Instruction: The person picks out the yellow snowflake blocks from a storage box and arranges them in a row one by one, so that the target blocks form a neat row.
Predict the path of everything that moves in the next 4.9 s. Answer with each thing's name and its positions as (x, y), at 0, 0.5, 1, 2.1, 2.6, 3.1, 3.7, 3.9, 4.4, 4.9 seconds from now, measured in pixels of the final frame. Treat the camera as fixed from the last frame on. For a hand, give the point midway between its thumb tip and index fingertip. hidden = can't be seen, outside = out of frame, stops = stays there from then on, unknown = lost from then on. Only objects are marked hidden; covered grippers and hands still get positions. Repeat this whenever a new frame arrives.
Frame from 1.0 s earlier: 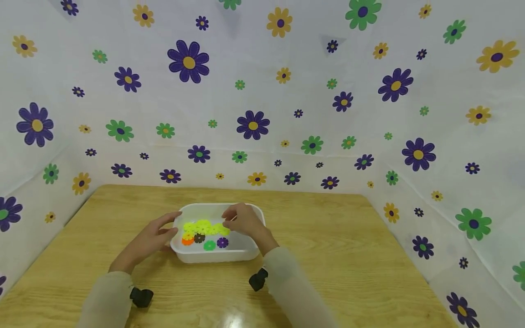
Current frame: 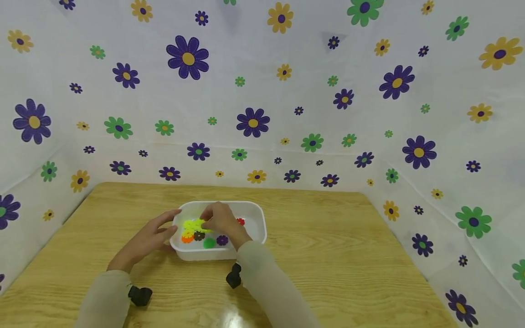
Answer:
yellow snowflake block: hidden hidden hidden (202, 228) (206, 224) (220, 221) (251, 215) (260, 215) (276, 223) (278, 231)
right hand: (204, 221) (203, 222) (203, 227) (203, 228) (206, 224) (224, 217) (254, 210) (263, 209) (279, 217) (280, 224)

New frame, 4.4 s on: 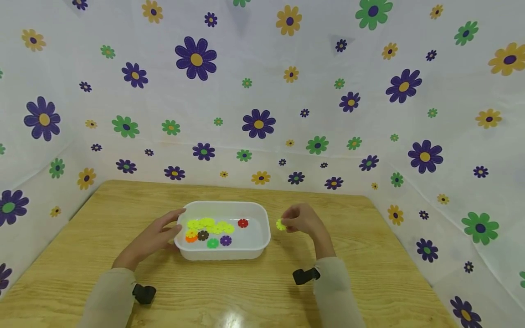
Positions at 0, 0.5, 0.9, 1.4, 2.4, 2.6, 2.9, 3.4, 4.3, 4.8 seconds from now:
yellow snowflake block: (281, 224) (282, 232) (280, 236) stops
right hand: (283, 218) (284, 226) (283, 229) (282, 231) (282, 231) (283, 231) (283, 229) (268, 214) (232, 221) (231, 225)

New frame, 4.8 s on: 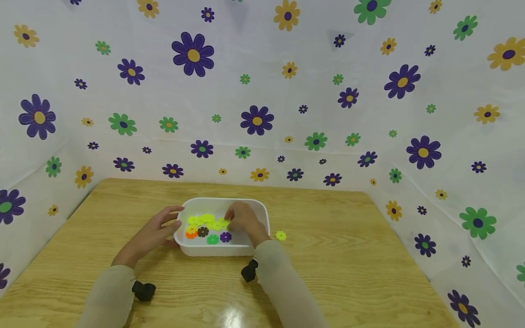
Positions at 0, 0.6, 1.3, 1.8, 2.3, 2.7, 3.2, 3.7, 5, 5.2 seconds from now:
yellow snowflake block: (228, 225) (228, 224) (239, 226) (252, 226) (263, 225) (276, 221) (286, 226) (289, 228) (292, 235) (292, 235)
right hand: (230, 222) (230, 220) (240, 221) (252, 220) (264, 219) (277, 216) (286, 221) (290, 222) (294, 230) (294, 230)

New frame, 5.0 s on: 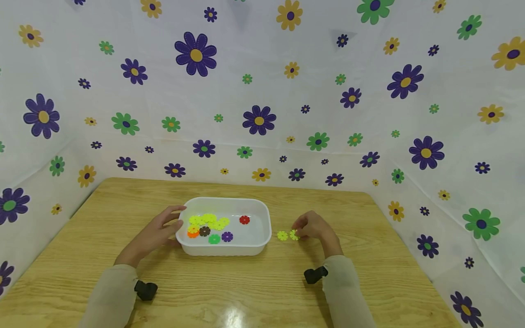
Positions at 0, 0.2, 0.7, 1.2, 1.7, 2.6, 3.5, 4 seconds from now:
right hand: (296, 230) (296, 230) (296, 229) (287, 217) (267, 211) (230, 218) (222, 223) (223, 223)

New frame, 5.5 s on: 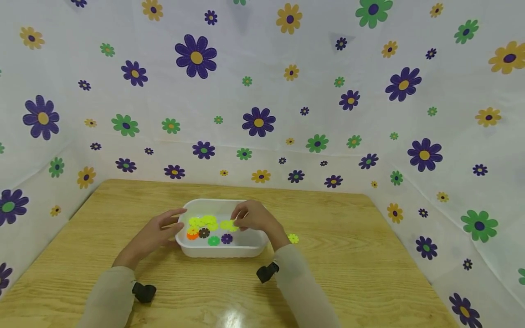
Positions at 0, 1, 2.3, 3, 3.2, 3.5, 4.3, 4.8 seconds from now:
yellow snowflake block: (233, 226) (267, 221) (299, 231) (304, 234) (305, 235) (306, 236) stops
right hand: (236, 220) (270, 216) (301, 226) (305, 230) stops

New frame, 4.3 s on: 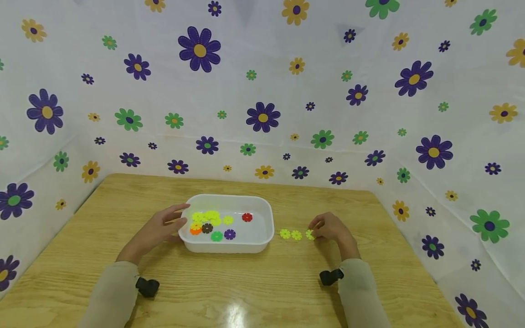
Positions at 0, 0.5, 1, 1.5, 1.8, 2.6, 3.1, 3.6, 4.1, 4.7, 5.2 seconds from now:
yellow snowflake block: (228, 220) (228, 220) (228, 220) (228, 220) (228, 220) (228, 220) (227, 220) (227, 219) (229, 220) (231, 223) (244, 219)
right hand: (312, 230) (313, 227) (293, 215) (266, 211) (253, 211) (233, 215) (230, 217) (230, 220) (231, 221) (234, 217) (246, 214)

